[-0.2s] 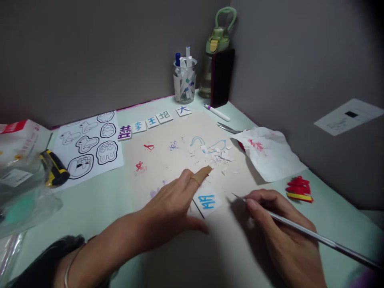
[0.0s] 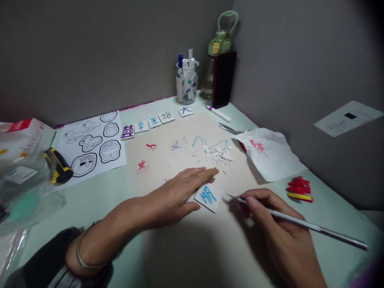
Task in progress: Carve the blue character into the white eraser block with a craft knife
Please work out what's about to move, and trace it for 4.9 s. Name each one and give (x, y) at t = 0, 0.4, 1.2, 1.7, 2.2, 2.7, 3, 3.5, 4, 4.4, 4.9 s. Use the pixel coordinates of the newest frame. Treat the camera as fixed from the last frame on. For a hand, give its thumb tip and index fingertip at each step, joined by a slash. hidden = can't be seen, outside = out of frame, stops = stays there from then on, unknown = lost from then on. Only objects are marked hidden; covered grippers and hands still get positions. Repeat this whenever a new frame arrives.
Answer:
white eraser block with blue character: (209, 196) (205, 199) (213, 201) stops
silver craft knife: (294, 221) (289, 219) (267, 223) (266, 224) (264, 220) (261, 225) (261, 224) (262, 222) (265, 225) (266, 227) (268, 234)
left hand: (198, 203)/(221, 172) (197, 214)/(214, 172) (214, 221)/(211, 173) (211, 221)/(211, 176) (205, 202)/(225, 170) (207, 199)/(226, 171) (208, 199)/(225, 173) (208, 201)/(223, 174) (208, 201)/(222, 177) (208, 201)/(221, 177) (208, 200)/(220, 180)
right hand: (244, 196)/(241, 203) (243, 196)/(241, 199) (225, 198)/(226, 205) (224, 198)/(225, 206) (223, 199)/(224, 206) (222, 200)/(223, 210) (222, 201)/(224, 211) (223, 201)/(227, 214) (222, 202)/(227, 216) (224, 205)/(227, 218) (225, 209)/(228, 221)

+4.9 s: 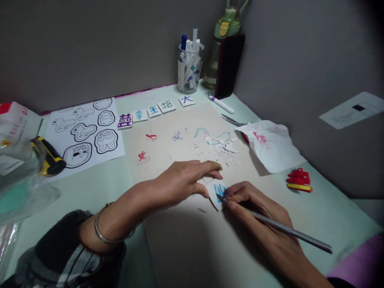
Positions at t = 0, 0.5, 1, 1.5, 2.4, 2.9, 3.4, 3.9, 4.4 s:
white eraser block with blue character: (218, 194) (218, 194) (219, 195) (219, 194) (232, 192) (249, 209) (249, 208) (248, 205) (247, 207)
silver craft knife: (274, 223) (275, 227) (278, 230) (299, 228) (274, 226) (287, 224) (282, 230) (283, 233) (285, 236)
left hand: (211, 192)/(224, 171) (211, 192)/(224, 173) (212, 193)/(223, 173) (210, 197)/(223, 170) (227, 205)/(216, 167) (237, 211)/(231, 170) (235, 204)/(237, 171) (236, 203)/(227, 161) (236, 204)/(227, 167)
right hand: (229, 199)/(232, 211) (229, 205)/(232, 217) (231, 207)/(234, 219) (246, 199)/(243, 204) (236, 210)/(242, 178) (242, 206)/(239, 185) (242, 208)/(248, 185) (245, 211)/(251, 189) (244, 211)/(250, 191)

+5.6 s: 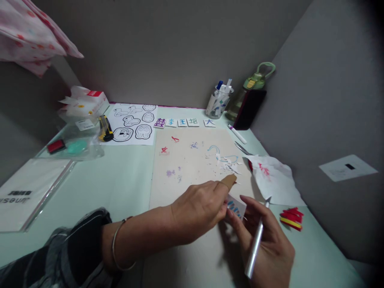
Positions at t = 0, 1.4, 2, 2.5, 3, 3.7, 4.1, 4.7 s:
white eraser block with blue character: (235, 210) (242, 206) (247, 205) (248, 205) (243, 202) (231, 210) (228, 207) (227, 206)
silver craft knife: (259, 238) (278, 237) (285, 239) (285, 240) (285, 240) (276, 240) (277, 245) (271, 243)
thin white eraser sliver: hidden (230, 205) (222, 203) (199, 203) hidden hidden hidden hidden
left hand: (223, 203)/(234, 178) (229, 209)/(233, 177) (227, 196)/(229, 169) (197, 201)/(216, 196) (221, 190)/(221, 161) (228, 204)/(229, 183) (229, 193)/(227, 178) (231, 193)/(228, 175)
right hand: (231, 211)/(240, 199) (241, 205)/(247, 193) (248, 205)/(252, 195) (249, 205)/(252, 199) (248, 205)/(249, 197) (240, 208)/(244, 203) (239, 210)/(244, 209) (235, 210)/(246, 215)

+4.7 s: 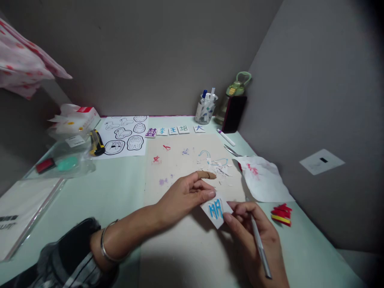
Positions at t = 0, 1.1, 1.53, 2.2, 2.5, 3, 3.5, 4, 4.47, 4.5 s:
white eraser block with blue character: (217, 210) (200, 202) (199, 202) stops
silver craft knife: (259, 242) (264, 220) (252, 211) (246, 200) (245, 203) (246, 206) (247, 207) (247, 208) stops
left hand: (218, 196)/(216, 179) (205, 216)/(213, 182) (197, 214)/(209, 180) (199, 216)/(210, 182) (200, 216)/(212, 184) (198, 214)/(211, 187) (197, 213)/(210, 188) (197, 212)/(209, 189) stops
right hand: (224, 212)/(236, 216) (242, 200)/(227, 202) (223, 196)/(221, 201) (221, 194)/(219, 203) (219, 196)/(218, 205) (220, 198)/(219, 208) (220, 200)/(220, 211) (220, 201)/(221, 213) stops

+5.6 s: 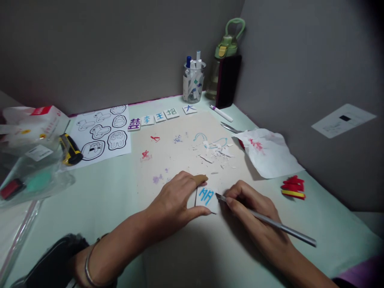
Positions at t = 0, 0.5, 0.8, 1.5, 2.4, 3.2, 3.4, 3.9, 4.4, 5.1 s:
white eraser block with blue character: (206, 199) (207, 196) (210, 195) (213, 199) (211, 190) (209, 188) (210, 190) (208, 189) (218, 189) (224, 194)
silver craft knife: (265, 219) (271, 207) (268, 199) (246, 195) (267, 219) (242, 232) (261, 227) (262, 229) (263, 207) (272, 210)
left hand: (211, 211)/(208, 182) (212, 211)/(210, 173) (213, 204)/(210, 173) (218, 204)/(215, 174) (212, 200)/(203, 164) (203, 197)/(209, 171) (205, 199)/(207, 171) (203, 196)/(208, 170) (209, 210)/(225, 192) (206, 200)/(216, 180)
right hand: (228, 195)/(231, 208) (232, 189)/(235, 199) (238, 185)/(243, 198) (247, 184)/(243, 191) (218, 194)/(227, 194) (213, 204)/(215, 205) (213, 201)/(221, 201) (213, 199)/(222, 198) (220, 192)/(232, 185) (228, 192)/(240, 185)

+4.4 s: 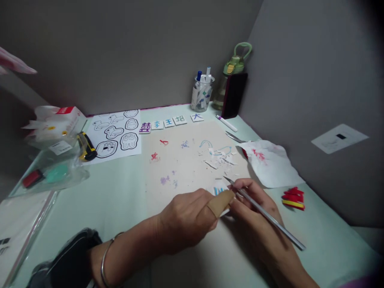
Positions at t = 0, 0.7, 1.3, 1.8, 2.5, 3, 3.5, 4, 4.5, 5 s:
white eraser block with blue character: (223, 193) (229, 197) (237, 188) (228, 191) (221, 207) stops
silver craft knife: (264, 212) (272, 214) (281, 214) (272, 215) (295, 227) (283, 234) (279, 240) (264, 250) (279, 246) (265, 253)
left hand: (213, 212)/(230, 196) (212, 201)/(223, 183) (219, 206)/(220, 182) (216, 199)/(208, 168) (202, 210)/(226, 176) (217, 224)/(230, 183) (211, 207)/(231, 183) (216, 211)/(234, 185) (217, 211)/(231, 189) (218, 210)/(230, 190)
right hand: (224, 196)/(235, 190) (232, 195)/(243, 191) (239, 191)/(254, 188) (232, 192)/(242, 188) (250, 201)/(251, 199) (237, 210)/(238, 212) (236, 212)/(238, 211) (231, 223)/(230, 224) (237, 223)/(238, 229) (232, 227)/(231, 232)

